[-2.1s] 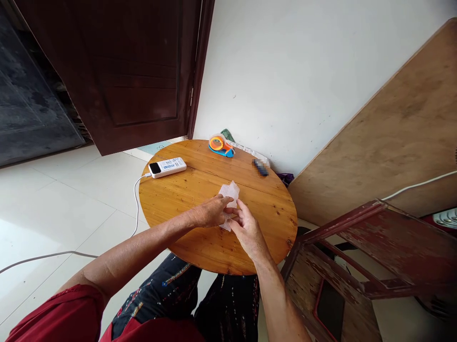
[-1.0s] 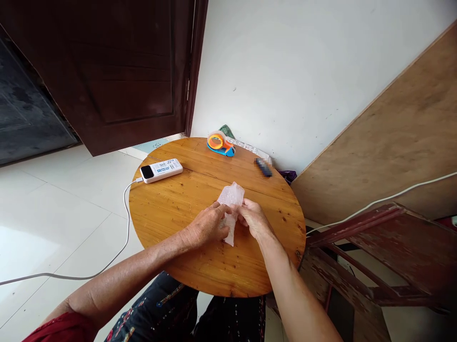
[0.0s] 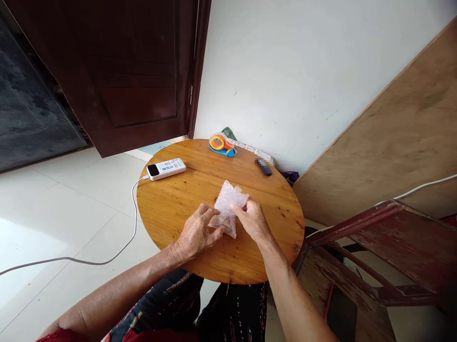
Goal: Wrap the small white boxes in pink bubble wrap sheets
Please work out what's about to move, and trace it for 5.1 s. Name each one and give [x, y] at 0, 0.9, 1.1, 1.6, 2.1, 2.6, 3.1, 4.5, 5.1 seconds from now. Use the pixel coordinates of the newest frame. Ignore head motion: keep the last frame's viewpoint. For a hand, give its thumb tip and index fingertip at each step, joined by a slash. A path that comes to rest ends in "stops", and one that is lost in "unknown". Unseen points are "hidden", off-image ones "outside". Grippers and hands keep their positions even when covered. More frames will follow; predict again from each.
pink bubble wrap sheet: [228, 207] [230, 207] [230, 209] [227, 205] [227, 203] [227, 205] [228, 204] [232, 221] [226, 226]
left hand: [220, 226]/[220, 213] [215, 218]/[220, 219] [219, 222]/[224, 223] [224, 227]/[227, 232] [223, 221]/[230, 219] [229, 224]/[230, 223] [228, 227]/[230, 221] [222, 226]/[223, 228] [220, 224]/[230, 213]
right hand: [230, 204]/[230, 204] [231, 229]/[232, 220] [235, 230]/[234, 226] [235, 222]/[227, 222] [231, 230]/[223, 228] [249, 218]/[245, 213] [235, 200]/[234, 200] [232, 222]/[233, 223] [235, 228]/[228, 221]

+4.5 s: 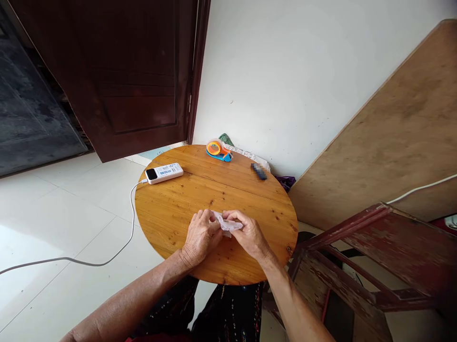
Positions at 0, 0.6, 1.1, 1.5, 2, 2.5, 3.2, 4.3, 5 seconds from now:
pink bubble wrap sheet: [227, 223] [222, 228] [223, 213] [225, 212] stops
left hand: [218, 228]/[219, 230] [215, 226]/[225, 215] [221, 216]/[224, 208] [222, 212]/[222, 195] [220, 206]/[220, 193] [224, 209]/[222, 203] [220, 212]/[223, 208] stops
right hand: [226, 223]/[227, 225] [230, 229]/[223, 223] [226, 207]/[225, 210] [228, 201]/[225, 201] [230, 204]/[223, 203] [230, 206]/[223, 203] [227, 211]/[221, 212] [230, 214]/[224, 217] [230, 211]/[224, 205]

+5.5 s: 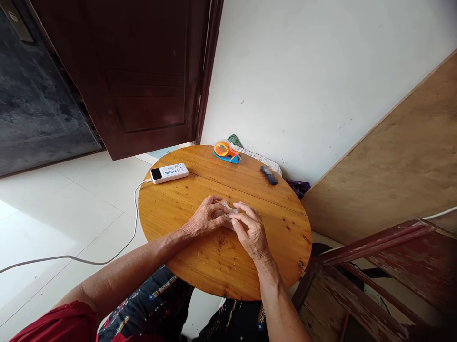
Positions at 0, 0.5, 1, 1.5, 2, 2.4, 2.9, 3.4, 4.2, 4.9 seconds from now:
small white box with red logo: hidden [228, 217] [227, 217] [227, 215] [227, 213] [225, 212] [226, 219] [224, 231] stops
left hand: [224, 217]/[228, 212] [219, 212]/[222, 208] [219, 214]/[223, 211] [219, 213]/[222, 209] [217, 212]/[221, 208] [220, 217]/[220, 195] [222, 228]/[227, 196] [226, 220]/[229, 207] [215, 202]/[223, 195] [224, 210]/[216, 200]
right hand: [236, 218]/[229, 217] [244, 214]/[240, 213] [237, 216]/[230, 210] [240, 220]/[236, 214] [236, 222]/[233, 216] [233, 218]/[230, 217] [246, 194]/[243, 198] [249, 189]/[249, 191] [249, 199]/[249, 208] [237, 205]/[233, 204]

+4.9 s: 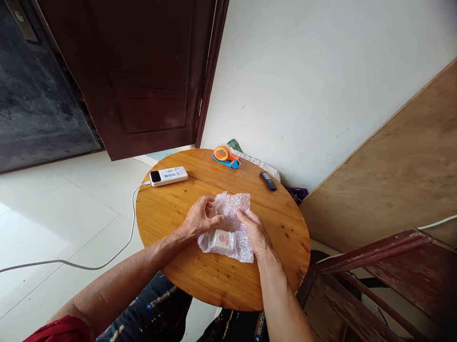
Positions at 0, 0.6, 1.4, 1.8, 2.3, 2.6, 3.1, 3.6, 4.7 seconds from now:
pink bubble wrap sheet: [228, 226] [221, 223] [228, 220] [221, 226] [221, 227] [217, 230] [216, 235] [218, 236] [220, 230]
small white box with red logo: [224, 241] [224, 241] [222, 231] [222, 232] [222, 232] [222, 232] [221, 233] [281, 235] [281, 234]
left hand: [223, 215]/[215, 205] [207, 203]/[204, 195] [225, 242]/[228, 228] [203, 310]/[207, 294] [203, 239]/[206, 238] [219, 269]/[222, 266] [223, 289]/[235, 262] [223, 294]/[234, 267] [220, 263]/[228, 232]
right hand: [236, 210]/[232, 210] [242, 210]/[242, 211] [249, 212]/[250, 206] [249, 212]/[252, 205] [251, 214]/[253, 205] [251, 215]/[254, 206] [226, 240]/[220, 219] [281, 238]/[290, 223] [232, 223]/[227, 212]

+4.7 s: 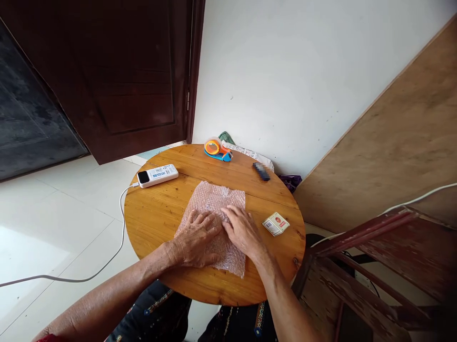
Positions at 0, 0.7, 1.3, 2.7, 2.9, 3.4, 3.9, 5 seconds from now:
pink bubble wrap sheet: [215, 226] [213, 225] [213, 225] [213, 225] [213, 225] [213, 225] [216, 215] [224, 213]
small white box with red logo: [276, 224] [275, 225] [215, 223] [217, 224] [216, 223] [217, 227] stops
left hand: [217, 259]/[223, 227] [217, 274]/[225, 259] [211, 277]/[216, 261] [210, 274]/[216, 258] [211, 274]/[215, 259] [210, 274]/[214, 259] [202, 253]/[209, 235] [218, 221]/[215, 223]
right hand: [227, 218]/[221, 207] [271, 224]/[279, 210] [221, 228]/[217, 209] [225, 229]/[223, 209] [224, 229]/[223, 210] [229, 261]/[221, 242] [230, 248]/[224, 248] [232, 221]/[232, 228]

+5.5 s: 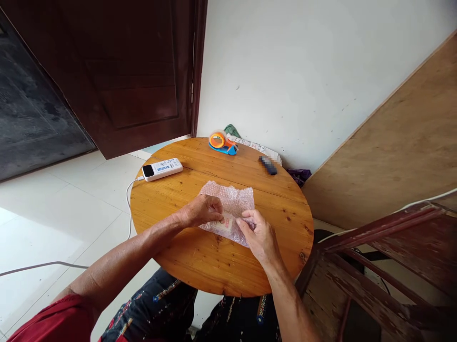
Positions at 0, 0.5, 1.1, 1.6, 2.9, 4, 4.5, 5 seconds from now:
pink bubble wrap sheet: [228, 211] [222, 206] [217, 205] [219, 204] [235, 213] [232, 209] [229, 206] [229, 205]
left hand: [224, 218]/[219, 217] [221, 217]/[219, 212] [197, 212]/[194, 201] [196, 212]/[189, 213] [223, 228]/[224, 230] [226, 228]/[224, 230] [225, 230]/[227, 233] [230, 225]/[225, 221]
right hand: [241, 218]/[242, 216] [229, 230]/[219, 223] [220, 227]/[216, 221] [216, 227]/[214, 219] [256, 233]/[262, 218] [234, 215]/[239, 203] [234, 215]/[235, 206] [235, 232]/[231, 203]

